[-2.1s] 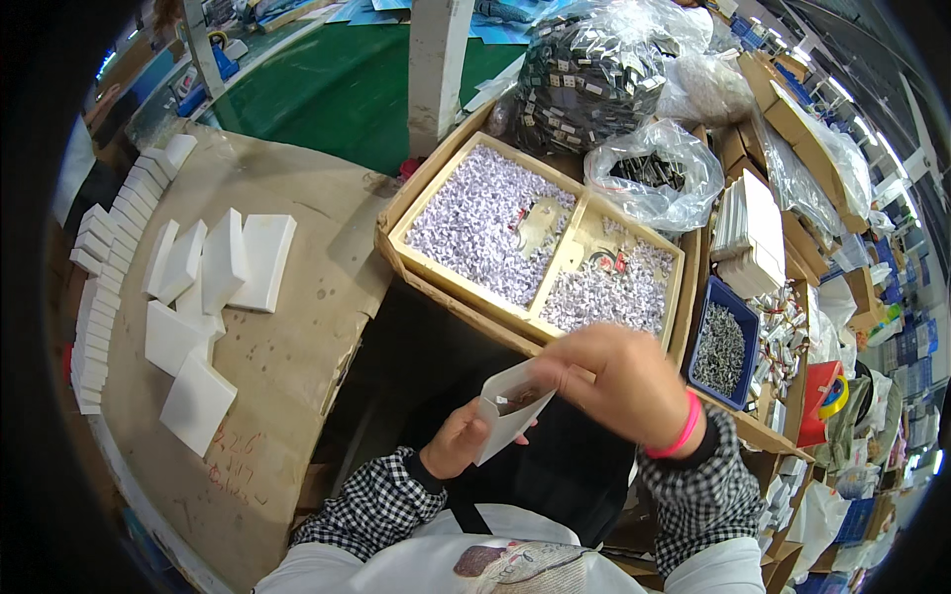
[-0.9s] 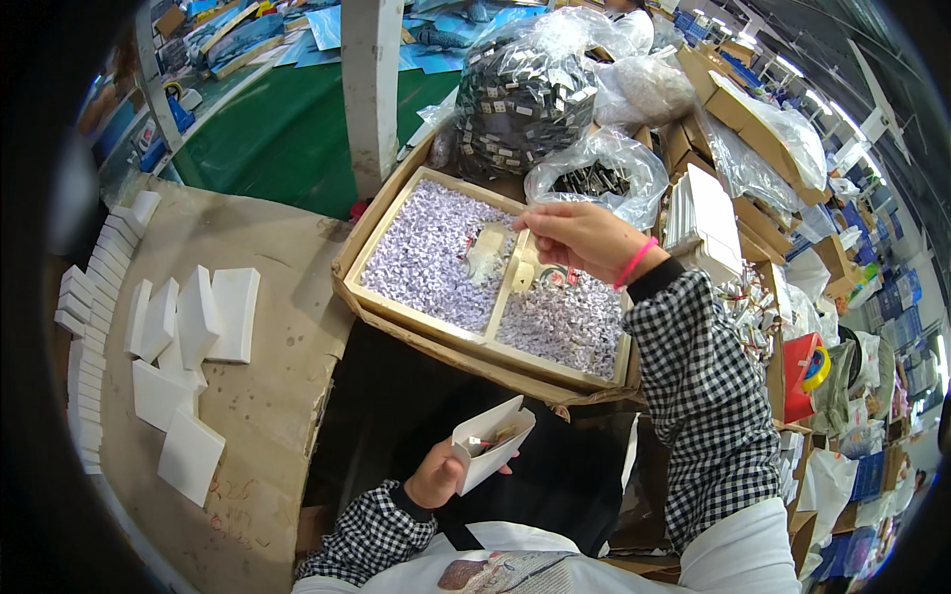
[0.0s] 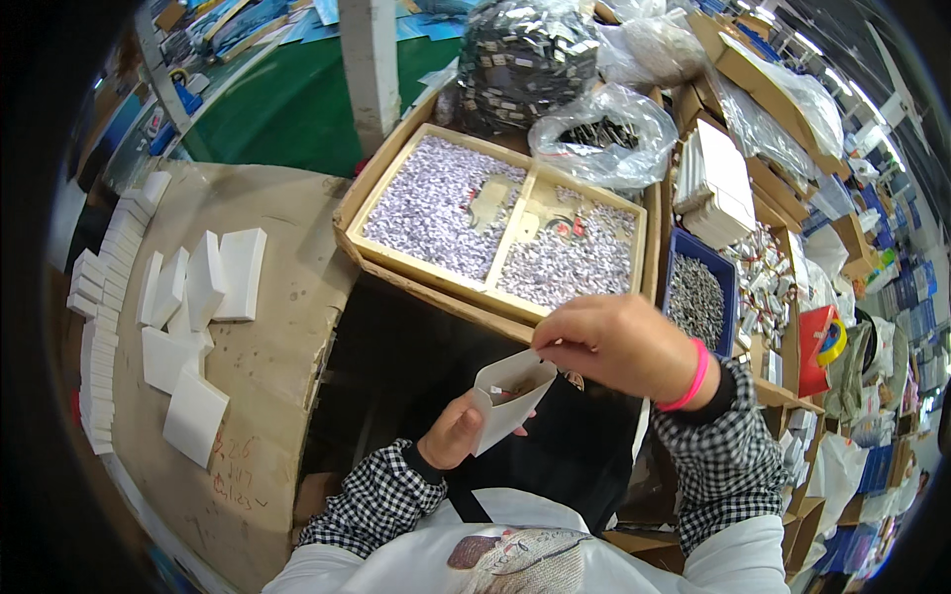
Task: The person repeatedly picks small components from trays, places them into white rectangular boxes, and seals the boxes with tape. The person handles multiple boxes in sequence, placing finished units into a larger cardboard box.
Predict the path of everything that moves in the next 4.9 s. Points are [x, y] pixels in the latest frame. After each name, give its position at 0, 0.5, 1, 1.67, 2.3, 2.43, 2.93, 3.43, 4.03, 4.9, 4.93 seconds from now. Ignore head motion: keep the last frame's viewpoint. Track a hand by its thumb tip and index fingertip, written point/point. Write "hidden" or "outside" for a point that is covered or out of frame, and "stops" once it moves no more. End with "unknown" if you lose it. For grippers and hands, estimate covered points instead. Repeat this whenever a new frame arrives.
small white cardboard box: [510, 399] [549, 431] [560, 434] [497, 403] [496, 409] [492, 408] [544, 433] [554, 458] [546, 472] [548, 483] [547, 485]
left hand: [468, 411]/[524, 382] [520, 430]/[573, 416] [524, 428]/[585, 419] [438, 399]/[519, 372] [444, 407]/[513, 374] [438, 407]/[508, 373] [512, 435]/[560, 406] [512, 436]/[554, 436] [524, 468]/[528, 434] [541, 466]/[549, 451] [539, 466]/[550, 453]
right hand: [556, 350]/[552, 336] [587, 425]/[588, 409] [590, 431]/[593, 411] [684, 297]/[687, 290] [689, 295]/[689, 290] [694, 294]/[692, 291] [604, 424]/[605, 413] [596, 457]/[603, 427] [564, 474]/[578, 451] [576, 472]/[570, 458] [576, 473]/[570, 460]

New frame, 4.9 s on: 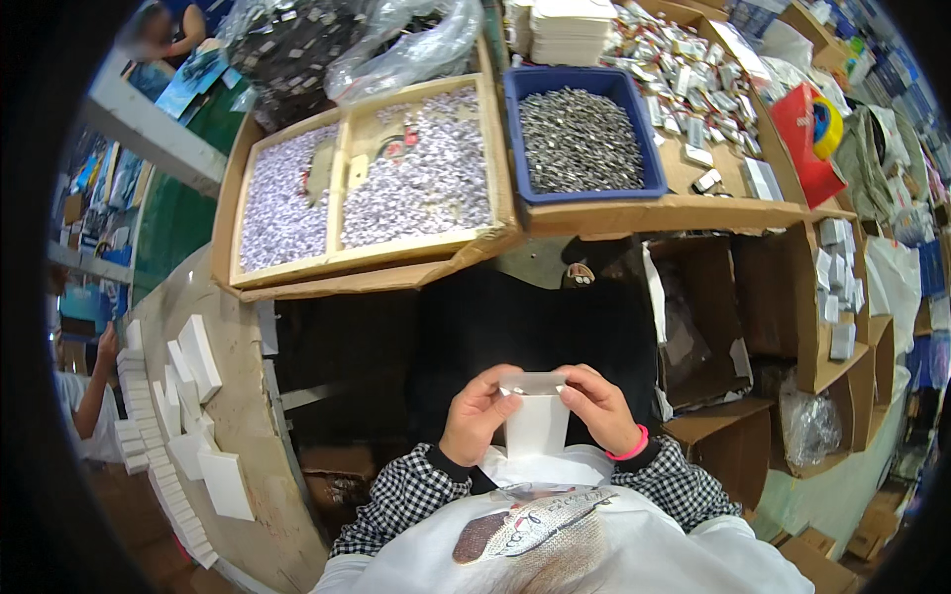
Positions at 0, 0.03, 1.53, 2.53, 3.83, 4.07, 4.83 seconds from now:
small white cardboard box: [535, 416] [535, 418] [569, 422] [546, 425] [576, 421] [560, 404] [555, 415]
left hand: [518, 399]/[521, 380] [518, 399]/[523, 382] [578, 442]/[556, 378] [538, 412]/[541, 388] [589, 445]/[564, 374] [580, 434]/[540, 364] [583, 436]/[533, 364]
right hand: [562, 393]/[551, 378] [563, 394]/[552, 380] [593, 407]/[580, 390] [573, 408]/[562, 388] [593, 415]/[578, 382] [579, 417]/[566, 380] [554, 416]/[541, 373]

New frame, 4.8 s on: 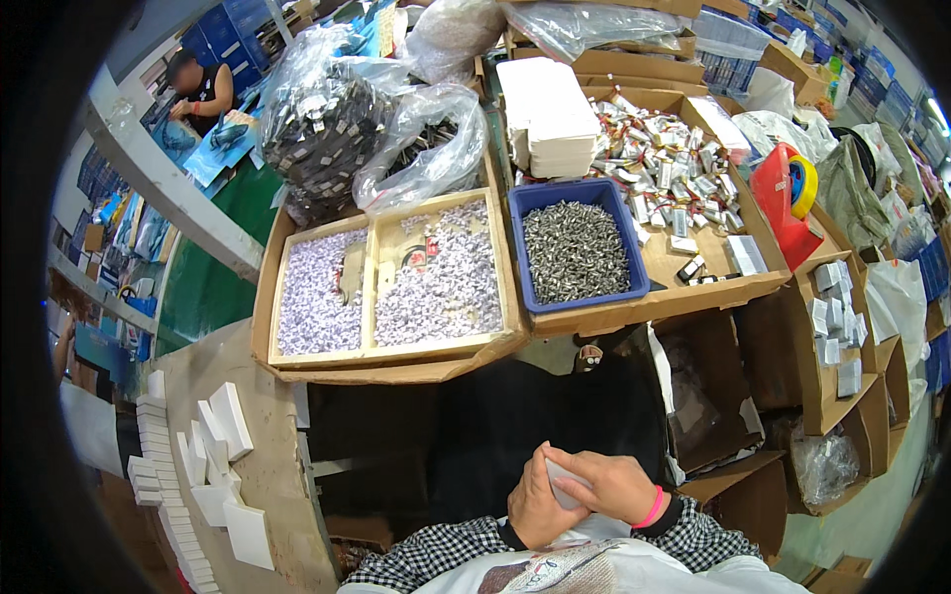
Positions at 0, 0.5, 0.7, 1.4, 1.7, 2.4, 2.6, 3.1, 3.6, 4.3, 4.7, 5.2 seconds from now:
small white cardboard box: [566, 484] [558, 498] [552, 508] [552, 505] [552, 506] [552, 495] [552, 494] [552, 496] [548, 495] [558, 500] [548, 487] [548, 484]
left hand: [594, 502]/[545, 441] [552, 499]/[549, 464] [540, 510]/[541, 477] [543, 507]/[542, 481] [546, 501]/[548, 483] [543, 484]/[546, 466] [543, 483]/[545, 466] [541, 484]/[543, 467] [537, 482]/[539, 464] [553, 491]/[551, 471] [546, 481]/[541, 457] [548, 493]/[543, 452]
right hand: [564, 485]/[552, 449] [567, 485]/[563, 463] [562, 498]/[559, 478] [571, 496]/[562, 476] [570, 490]/[558, 474] [832, 234]/[821, 236] [811, 223]/[798, 226] [830, 210]/[815, 223] [810, 250]/[799, 250] [676, 400]/[665, 395] [565, 464]/[566, 437] [562, 469]/[565, 442]

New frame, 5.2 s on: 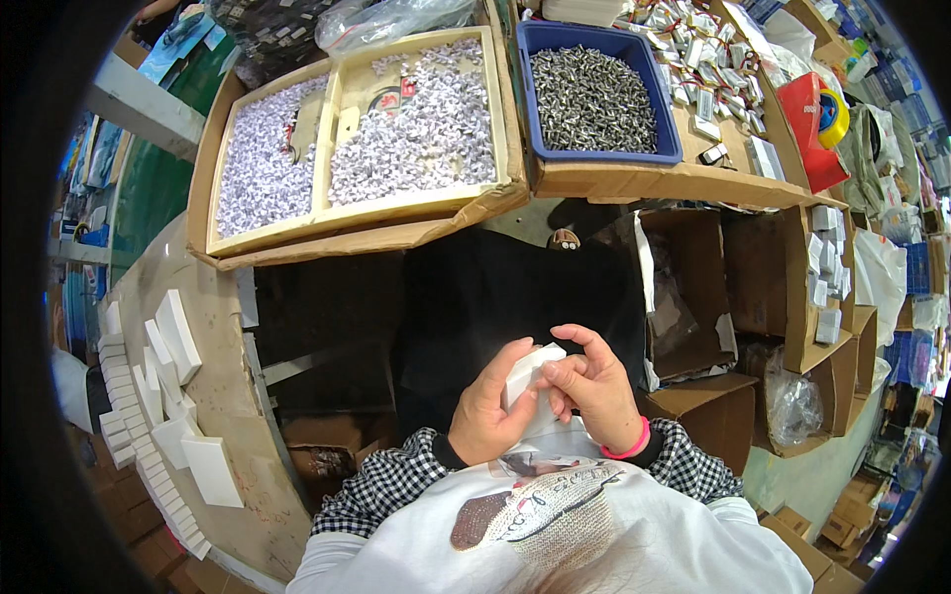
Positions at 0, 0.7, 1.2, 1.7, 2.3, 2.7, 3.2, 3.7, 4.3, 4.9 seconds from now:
small white cardboard box: [533, 383] [539, 392] [369, 329] hidden hidden hidden hidden hidden [237, 480] [237, 480]
white folding cardboard box: outside outside outside outside outside outside outside outside [498, 193] [525, 354]
left hand: [532, 394]/[530, 344] [535, 378]/[532, 368] [291, 378]/[274, 357] unknown
right hand: [550, 367]/[552, 333] [537, 408]/[541, 388] [533, 353]/[519, 328] [707, 185]/[699, 171] [725, 63]/[722, 53] [759, 83]/[764, 71] outside outside [631, 186]/[599, 195] [555, 335]/[541, 303]

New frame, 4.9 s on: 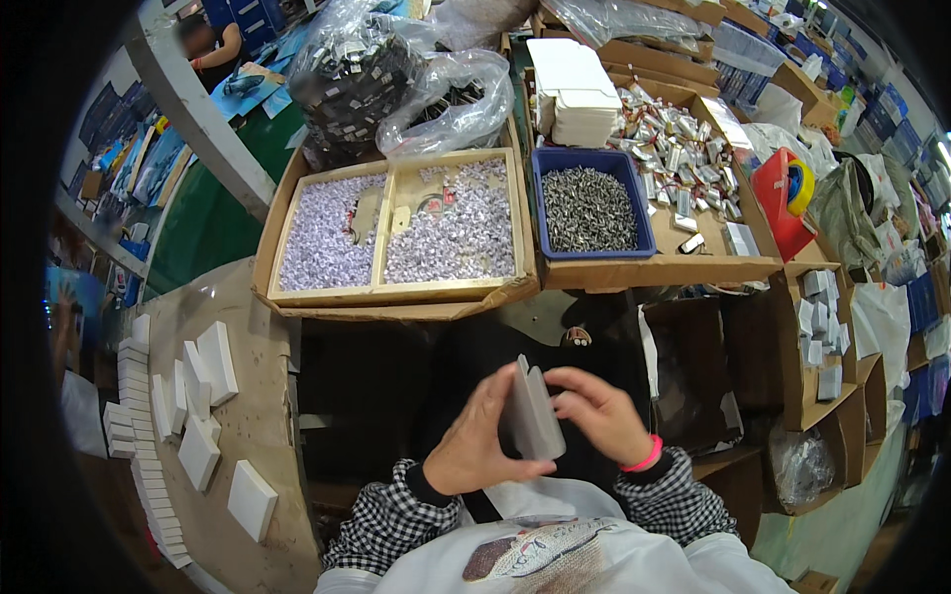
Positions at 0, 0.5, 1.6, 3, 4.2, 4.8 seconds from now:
white folding cardboard box: [533, 411] [539, 419] [541, 394] [546, 398] [540, 428] [544, 441]
left hand: [542, 474]/[521, 367] [527, 455]/[522, 385] [540, 417]/[518, 352] [505, 406]/[510, 384] [494, 426]/[492, 390] [502, 431]/[503, 417]
right hand: [560, 399]/[548, 375] [566, 417]/[553, 381] [526, 414]/[548, 336] [561, 410]/[560, 371] [557, 425]/[572, 370] [560, 438]/[553, 416]

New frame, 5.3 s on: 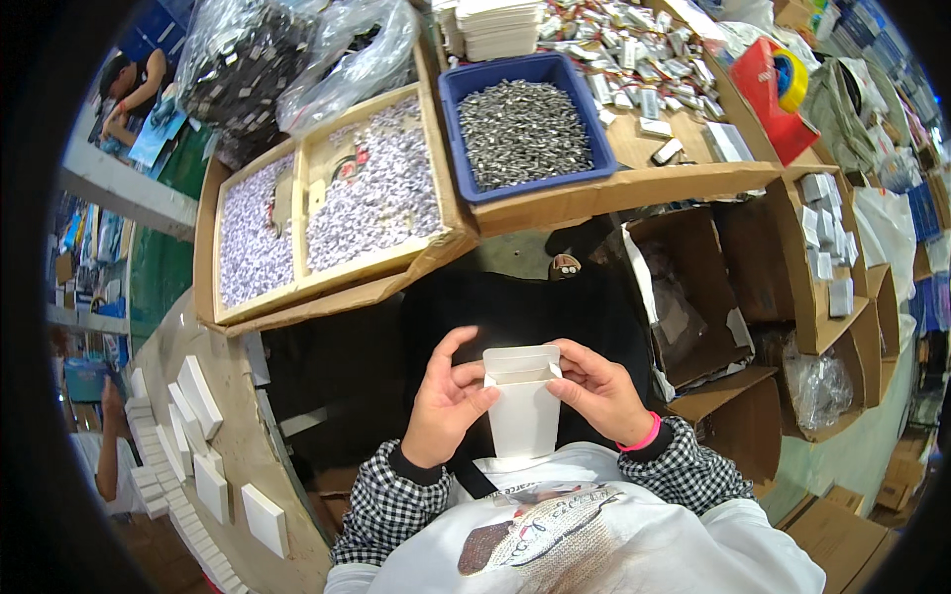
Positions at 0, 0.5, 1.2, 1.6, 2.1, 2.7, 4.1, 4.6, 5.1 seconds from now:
white folding cardboard box: [523, 405] [526, 412] [534, 422] [553, 393] [537, 378] [495, 410] [513, 415] [506, 416] [510, 408]
left hand: [494, 392]/[489, 350] [502, 396]/[508, 380] [543, 389]/[523, 344] [570, 423]/[528, 348] [564, 404]/[504, 334] [485, 404]/[471, 367] [498, 398]/[491, 381] [485, 385]/[477, 369] [488, 376]/[481, 363]
right hand: [551, 387]/[543, 346] [557, 389]/[547, 375] [565, 397]/[550, 369] [574, 375]/[561, 348] [554, 379]/[547, 348] [516, 389]/[511, 355] [525, 381]/[522, 369] [658, 274]/[656, 264] [800, 126]/[788, 125]

